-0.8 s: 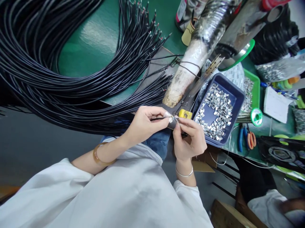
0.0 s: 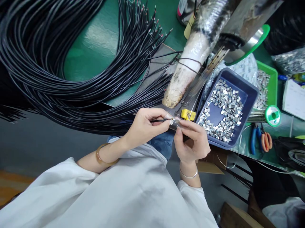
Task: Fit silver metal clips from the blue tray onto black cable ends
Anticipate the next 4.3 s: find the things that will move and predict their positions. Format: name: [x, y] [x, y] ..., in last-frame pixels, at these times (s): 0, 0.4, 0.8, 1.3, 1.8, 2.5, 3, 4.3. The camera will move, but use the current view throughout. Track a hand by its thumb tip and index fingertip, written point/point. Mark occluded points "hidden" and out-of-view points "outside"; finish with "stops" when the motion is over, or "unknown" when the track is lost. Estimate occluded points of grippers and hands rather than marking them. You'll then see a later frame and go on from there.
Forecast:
black cable: [158, 120] [150, 138] hidden hidden hidden hidden hidden hidden
black cable: hidden hidden hidden [99, 85] [126, 87] [155, 125] [156, 127] [155, 120]
silver metal clip: [176, 122] [166, 141] hidden hidden hidden hidden hidden hidden
silver metal clip: hidden hidden hidden hidden hidden [185, 135] [176, 125] [176, 120]
thin solder wire: [225, 166] [242, 137] [236, 161] [234, 167] [236, 164] [236, 177] [232, 179] [228, 173]
left hand: [173, 122]/[174, 124] [160, 140]/[161, 139] [144, 95]/[146, 98] [111, 82]/[109, 83] [131, 79]/[125, 79] [173, 129]/[168, 131] [174, 131]/[174, 132] [172, 123]/[172, 125]
right hand: [176, 128]/[178, 129] [251, 155]/[274, 155] [213, 112]/[214, 115] [210, 114]/[210, 115] [210, 113]/[210, 115] [193, 132]/[199, 139] [178, 128]/[176, 128] [178, 127]/[179, 129]

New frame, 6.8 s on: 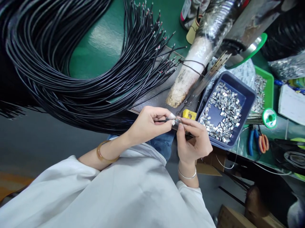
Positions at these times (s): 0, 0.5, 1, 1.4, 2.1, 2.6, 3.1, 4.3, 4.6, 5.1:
black cable: [161, 120] [157, 121] [160, 122] [161, 117] [161, 122] [145, 116] hidden hidden hidden hidden
black cable: hidden hidden hidden hidden hidden hidden [129, 95] [163, 130] [159, 126] [158, 120]
silver metal clip: [178, 119] [175, 122] [177, 121] [178, 116] [178, 122] [156, 111] hidden hidden hidden hidden
thin solder wire: [229, 168] [227, 172] [227, 171] [229, 168] [230, 166] [220, 108] [221, 105] [231, 179] [230, 177] [229, 176]
left hand: [175, 125]/[173, 126] [172, 126]/[167, 126] [174, 124]/[173, 128] [176, 118]/[173, 122] [173, 123]/[172, 128] [157, 116]/[158, 115] [146, 104]/[142, 101] [174, 129]/[176, 130] [173, 129]/[172, 128] [174, 122]/[172, 125]
right hand: [179, 124]/[181, 125] [174, 127]/[173, 126] [181, 125]/[182, 126] [178, 120]/[178, 122] [185, 126]/[186, 126] [208, 124]/[210, 127] [213, 118]/[215, 120] [180, 129]/[179, 129] [185, 127]/[183, 126] [184, 128]/[184, 128]

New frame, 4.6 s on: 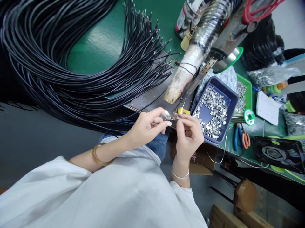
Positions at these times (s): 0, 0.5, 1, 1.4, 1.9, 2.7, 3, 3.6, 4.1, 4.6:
black cable: [156, 122] [156, 115] [159, 112] [160, 111] [159, 113] [159, 112] [159, 112] [158, 112] [159, 121] [157, 115]
thin solder wire: [219, 162] [218, 160] [218, 157] [218, 155] [218, 156] [219, 156] [219, 156] [219, 155] [217, 158] [217, 158]
left hand: [169, 123]/[169, 123] [170, 117]/[169, 120] [172, 117]/[173, 117] [172, 115]/[173, 114] [173, 117]/[174, 116] [172, 115]/[170, 116] [172, 115]/[170, 116] [172, 117]/[170, 118] [169, 124]/[169, 127] [169, 118]/[168, 122]
right hand: [180, 122]/[178, 121] [179, 123]/[180, 122] [175, 120]/[176, 121] [174, 118]/[176, 119] [175, 118]/[176, 119] [174, 119]/[176, 120] [174, 117]/[175, 117] [176, 118]/[178, 118] [176, 120]/[177, 121] [187, 123]/[192, 121]

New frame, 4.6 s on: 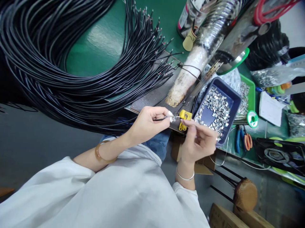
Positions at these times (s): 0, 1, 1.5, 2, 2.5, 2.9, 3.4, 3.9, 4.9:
black cable: [159, 118] [161, 118] [159, 117] [160, 117] [160, 117] [157, 133] [158, 112] hidden hidden
silver metal clip: [177, 118] [178, 116] [177, 115] [178, 115] [177, 116] [172, 133] hidden hidden hidden
thin solder wire: [221, 165] [222, 161] [222, 161] [222, 159] [223, 160] [222, 163] [222, 165] [224, 163] [226, 173]
left hand: [171, 122]/[170, 125] [173, 119]/[173, 123] [172, 118]/[169, 121] [173, 118]/[170, 122] [173, 118]/[169, 122] [166, 134]/[166, 137] [157, 112]/[160, 111] [176, 135]/[176, 135] [179, 127]/[170, 129]
right hand: [190, 127]/[195, 125] [177, 121]/[180, 122] [176, 120]/[176, 120] [178, 122]/[178, 124] [177, 122]/[177, 125] unknown

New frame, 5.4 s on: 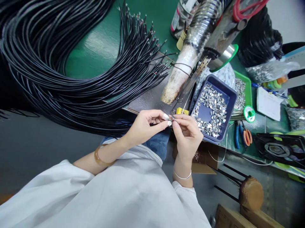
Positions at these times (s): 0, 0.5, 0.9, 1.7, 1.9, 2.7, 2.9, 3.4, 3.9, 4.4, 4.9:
black cable: [155, 123] [160, 124] [156, 123] [154, 119] [154, 117] [157, 113] [156, 113] [156, 113] [157, 115] [156, 115] [157, 123]
silver metal clip: [172, 118] [171, 118] [171, 119] [172, 120] [173, 116] [173, 111] [173, 111] [172, 112] [173, 115] [172, 114] [167, 123]
thin solder wire: [220, 161] [218, 160] [217, 160] [216, 158] [217, 158] [217, 154] [217, 153] [217, 152] [216, 154] [216, 152] [216, 156]
left hand: [173, 125]/[168, 124] [167, 122]/[166, 128] [175, 123]/[168, 127] [170, 123]/[168, 124] [169, 119]/[169, 120] [171, 113]/[169, 116] [169, 114]/[170, 117] [169, 116]/[166, 119] [170, 117]/[168, 121] [169, 117]/[168, 119] [166, 128]/[169, 117]

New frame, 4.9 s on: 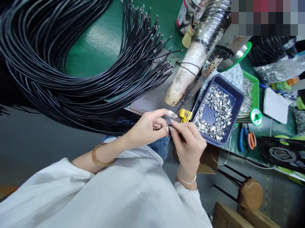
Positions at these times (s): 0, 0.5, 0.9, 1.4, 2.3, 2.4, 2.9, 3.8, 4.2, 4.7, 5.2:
black cable: [160, 125] [159, 125] [157, 119] [160, 116] [141, 114] hidden hidden hidden hidden hidden hidden
black cable: hidden hidden hidden hidden hidden hidden [128, 97] [156, 96] [145, 109] [151, 124] [168, 140]
silver metal clip: [170, 125] [176, 125] [176, 119] [178, 115] [154, 110] hidden hidden hidden hidden hidden hidden
silver metal clip: hidden hidden hidden hidden hidden hidden hidden [219, 121] [219, 114] [218, 114] [217, 117]
thin solder wire: [222, 163] [222, 167] [222, 166] [222, 161] [211, 106] [220, 98] [221, 95] [220, 96] [217, 94] [216, 94] [214, 96]
left hand: [169, 131]/[173, 120] [173, 130]/[170, 128] [172, 120]/[171, 123] [174, 116]/[173, 120] [154, 115]/[155, 113] [147, 96]/[148, 89] [132, 95]/[138, 92] [153, 97]/[156, 96] [148, 107]/[149, 110] [155, 122]/[156, 122] [174, 148]/[176, 147]
right hand: [173, 128]/[171, 123] [180, 127]/[179, 126] [182, 125]/[185, 125] [177, 118]/[178, 120] [211, 127]/[216, 129] [215, 120]/[217, 124] [217, 116]/[217, 118] [227, 115]/[230, 120] [231, 114]/[229, 116] [231, 114]/[230, 117] [224, 116]/[225, 120]

